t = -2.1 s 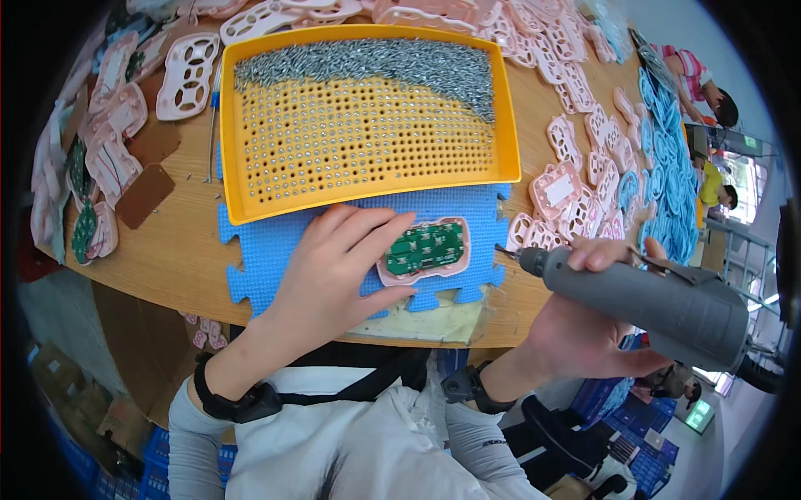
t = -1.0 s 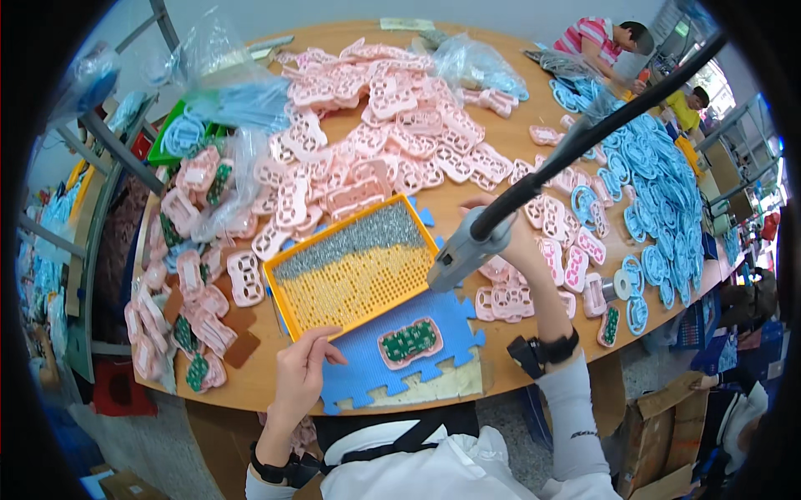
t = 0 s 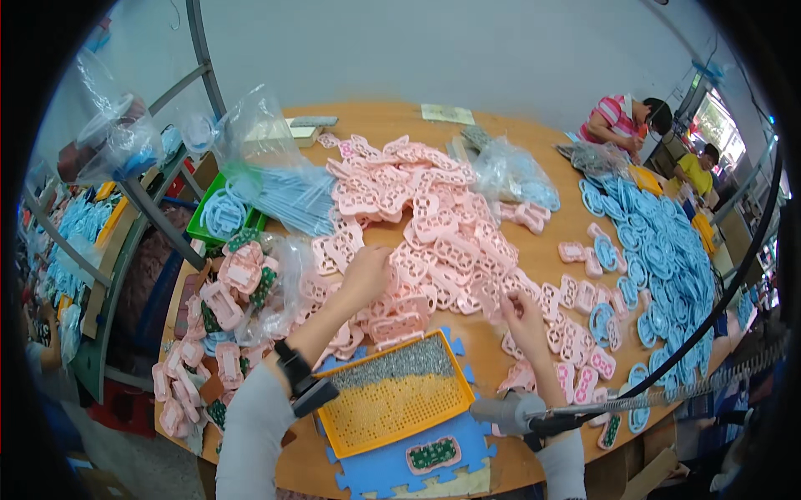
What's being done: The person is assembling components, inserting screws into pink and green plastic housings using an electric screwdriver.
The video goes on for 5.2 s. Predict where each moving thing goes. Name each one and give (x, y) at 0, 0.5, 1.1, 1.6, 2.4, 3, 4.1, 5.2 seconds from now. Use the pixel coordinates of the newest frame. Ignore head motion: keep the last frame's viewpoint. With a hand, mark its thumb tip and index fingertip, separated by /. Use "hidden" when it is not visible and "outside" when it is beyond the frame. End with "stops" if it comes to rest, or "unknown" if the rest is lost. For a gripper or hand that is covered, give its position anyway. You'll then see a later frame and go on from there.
pale pink faceplate with button holes: (493, 301) (503, 334) (483, 340) (489, 338) (526, 398) (490, 383) (526, 384) (475, 473)
bright pink button insert: hidden hidden hidden hidden hidden hidden (346, 373) (474, 475)
left hand: (387, 260)/(388, 255) (393, 241)/(375, 223) (374, 243)/(383, 226) (374, 229)/(378, 219) (357, 256)/(361, 249) (365, 263)/(374, 255) (339, 387)/(342, 382) (459, 471)/(474, 456)
right hand: (503, 301)/(503, 301) (515, 339)/(517, 336) (498, 347)/(498, 341) (502, 345)/(503, 340) (533, 409)/(536, 402) (496, 400)/(489, 388) (533, 380)/(524, 372) (470, 490)/(480, 442)

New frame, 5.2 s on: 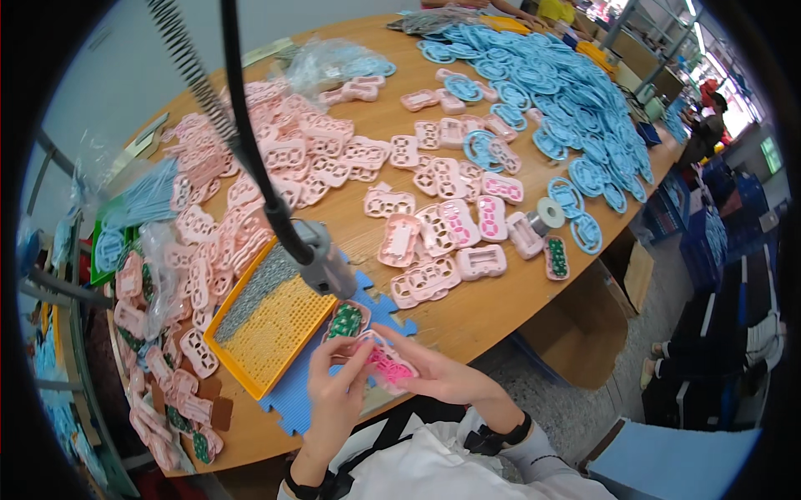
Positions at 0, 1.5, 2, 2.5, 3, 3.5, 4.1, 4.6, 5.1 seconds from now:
pink housing with green circuit board: (345, 324) (345, 324) (334, 358) (301, 376) (314, 391) (313, 392) (315, 391) (312, 392) (310, 384)
pale pink faceplate with button holes: (389, 362) (363, 352) (379, 347) (332, 390) (321, 379) (320, 380) (322, 380) (322, 383) (330, 393)
bright pink button insert: (389, 365) (364, 353) (379, 346) (331, 389) (320, 378) (319, 379) (321, 379) (321, 382) (332, 394)
left hand: (372, 366)/(372, 342) (342, 375)/(327, 357) (346, 388)/(324, 351) (346, 413)/(315, 385) (332, 403)/(288, 374) (333, 403)/(291, 373) (332, 408)/(297, 377) (333, 411)/(300, 381) (338, 412)/(314, 396)
right hand: (394, 384)/(379, 324) (384, 333)/(377, 313) (397, 323)/(395, 306) (348, 376)/(343, 358) (343, 365)/(335, 350) (342, 374)/(326, 350) (354, 389)/(325, 352) (350, 392)/(323, 356) (352, 390)/(332, 368)

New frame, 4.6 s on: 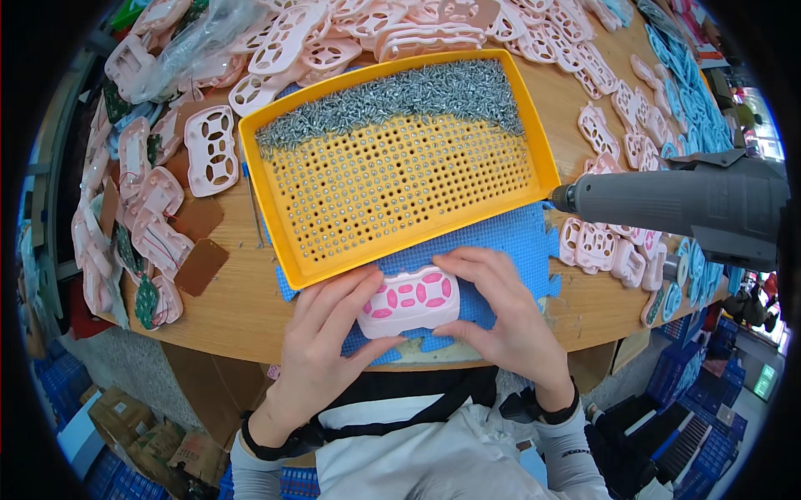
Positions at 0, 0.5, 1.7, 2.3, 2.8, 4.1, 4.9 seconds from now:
pink housing with green circuit board: (409, 321) (409, 304) (407, 308) (417, 355) (444, 349) (471, 452) (441, 397)
pale pink faceplate with button holes: (408, 299) (413, 321) (409, 324) (416, 332) (429, 328) (455, 416) (423, 359)
bright pink button insert: (407, 296) (415, 323) (409, 325) (416, 330) (429, 324) (458, 408) (424, 353)
left hand: (392, 342)/(377, 280) (398, 344)/(391, 316) (382, 331)/(386, 298) (380, 349)/(395, 309) (413, 351)/(441, 329) (426, 437)/(450, 431) (398, 367)/(398, 352)
right hand: (442, 331)/(443, 264) (448, 331)/(445, 289) (451, 311)/(442, 278) (456, 318)/(437, 285) (457, 294)/(423, 284) (467, 423)/(477, 402) (437, 398)/(461, 353)

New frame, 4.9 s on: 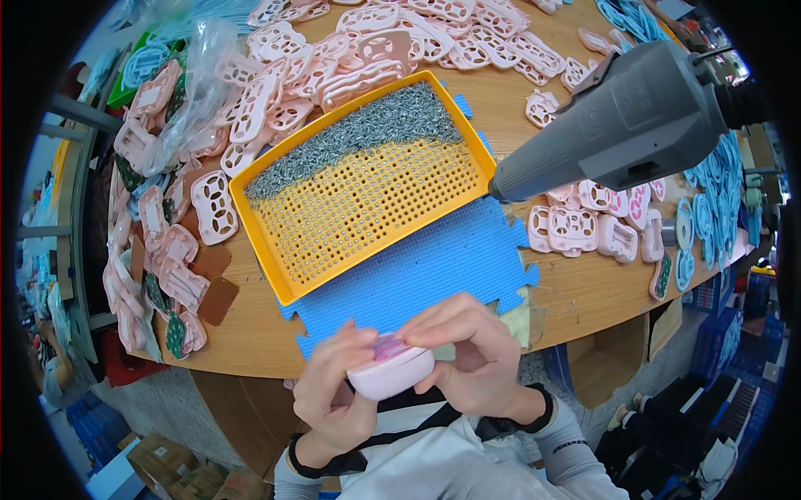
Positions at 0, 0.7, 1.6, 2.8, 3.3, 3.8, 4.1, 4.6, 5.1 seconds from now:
pink housing with green circuit board: (393, 377) (406, 358) (412, 365) (408, 360) (396, 355) (398, 348) (395, 352) (397, 365) (399, 362)
pale pink faceplate with button holes: (389, 351) (402, 331) (407, 340) (404, 334) (395, 333) (390, 331) (384, 329) (389, 341) (390, 338)
bright pink button insert: (389, 346) (403, 328) (409, 336) (406, 329) (397, 331) (385, 329) (378, 327) (384, 337) (385, 335)
left hand: (377, 364)/(369, 348) (392, 355)/(396, 336) (400, 364)/(393, 357) (397, 359)/(388, 347) (390, 361)/(373, 342) (377, 352)/(358, 328) (392, 355)/(381, 335) (390, 361)/(383, 356) (395, 362)/(389, 354)
right hand: (403, 385)/(411, 339) (411, 365)/(415, 342) (425, 376)/(414, 353) (420, 355)/(409, 341) (413, 353)/(407, 313) (415, 353)/(407, 324) (410, 361)/(401, 332) (418, 367)/(393, 352) (425, 366)/(398, 347)

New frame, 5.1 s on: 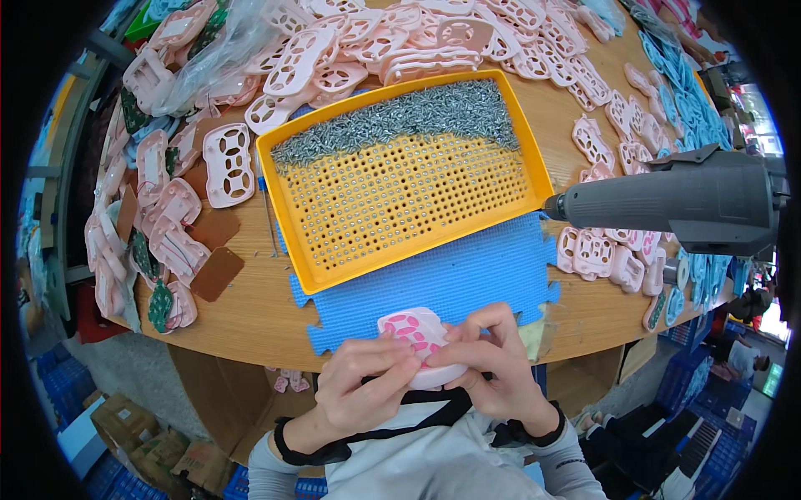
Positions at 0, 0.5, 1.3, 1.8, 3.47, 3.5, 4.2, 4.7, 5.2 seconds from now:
gray electric screwdriver: (670, 200) (670, 200) (654, 189) (636, 178) (592, 261) (590, 261) (631, 182) (618, 181) (510, 320)
pink housing with green circuit board: (423, 367) (477, 289) (455, 290) (459, 295) (456, 298) (456, 298) (457, 295) (457, 295) (465, 292)
left hand: (416, 365)/(420, 360) (479, 302)/(498, 262) (469, 333)/(497, 298) (474, 334)/(500, 300) (469, 347)/(494, 306) (468, 347)/(494, 306) (471, 338)/(496, 305) (475, 337)/(497, 304) (484, 344)/(509, 304)
right hand: (444, 372)/(428, 353) (619, 266)/(645, 212) (738, 298)/(633, 103) (714, 274)/(604, 99) (559, 281)/(552, 247) (561, 279)/(549, 248) (692, 298)/(611, 118) (697, 287)/(583, 102) (517, 393)/(535, 365)

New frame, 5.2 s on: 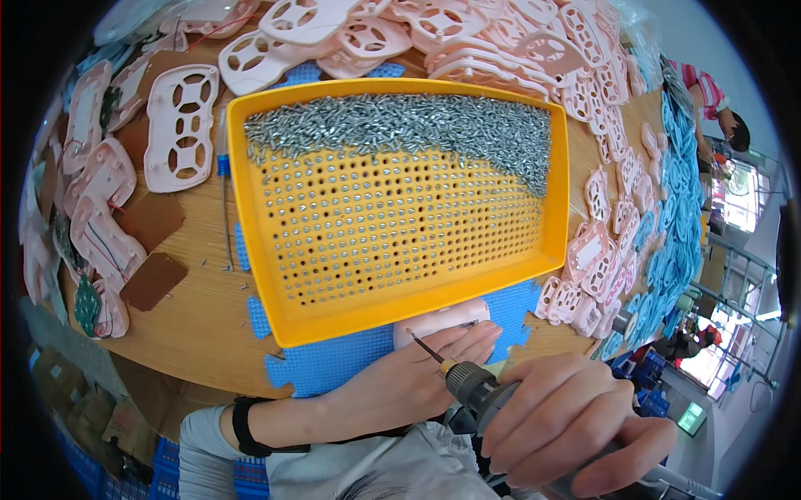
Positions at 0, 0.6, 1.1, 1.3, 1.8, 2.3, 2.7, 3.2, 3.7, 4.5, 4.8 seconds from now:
gray electric screwdriver: (551, 440) (499, 462) (540, 473) (622, 426) (615, 369) (644, 426) (601, 458) (581, 453) (569, 450) (656, 332) (652, 333)
left hand: (455, 381)/(487, 346) (451, 380)/(481, 339) (465, 385)/(487, 360) (448, 383)/(479, 347) (451, 377)/(479, 350) (445, 364)/(477, 329) (446, 356)/(477, 324) (443, 359)/(479, 323) (447, 360)/(485, 325) unknown
right hand: outside (462, 472)/(487, 462) outside (618, 493)/(641, 451) (613, 387)/(656, 313) (650, 462)/(674, 432) (578, 461)/(592, 439) (547, 461)/(564, 442) (543, 454)/(538, 452) (672, 454)/(676, 257) (673, 466)/(704, 304)

